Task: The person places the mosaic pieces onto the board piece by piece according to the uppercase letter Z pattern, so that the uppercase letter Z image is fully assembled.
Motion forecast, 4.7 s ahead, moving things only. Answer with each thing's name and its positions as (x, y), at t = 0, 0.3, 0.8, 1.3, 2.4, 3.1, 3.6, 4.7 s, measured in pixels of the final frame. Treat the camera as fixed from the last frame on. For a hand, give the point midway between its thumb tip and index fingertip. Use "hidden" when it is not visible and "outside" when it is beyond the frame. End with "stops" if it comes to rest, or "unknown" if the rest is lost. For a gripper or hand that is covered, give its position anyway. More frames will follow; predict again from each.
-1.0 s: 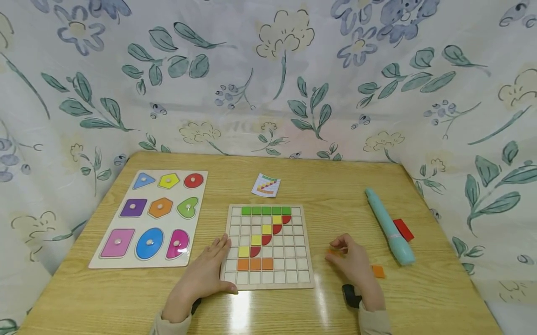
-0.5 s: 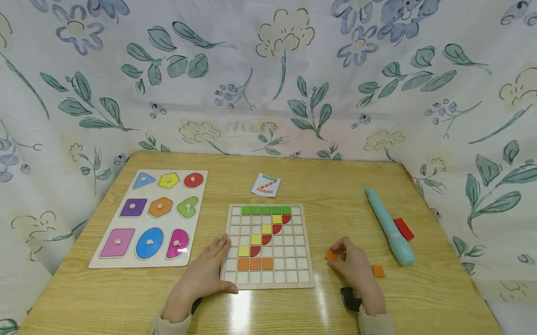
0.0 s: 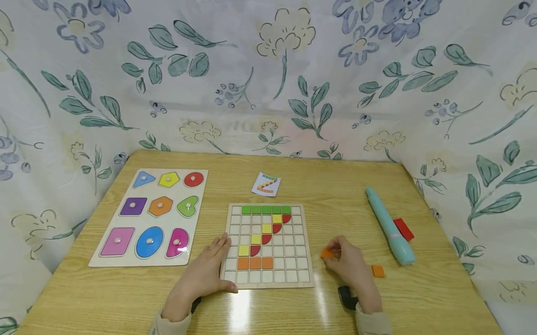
orange square mosaic tile: (327, 254) (297, 256) (282, 263) stops
orange square mosaic tile: (378, 271) (378, 271) (378, 271) (378, 271) (378, 271) (376, 269) (371, 266) (293, 263)
right hand: (319, 254) (291, 258) (274, 264) (272, 265) (334, 247) (367, 264) (364, 265) (287, 263)

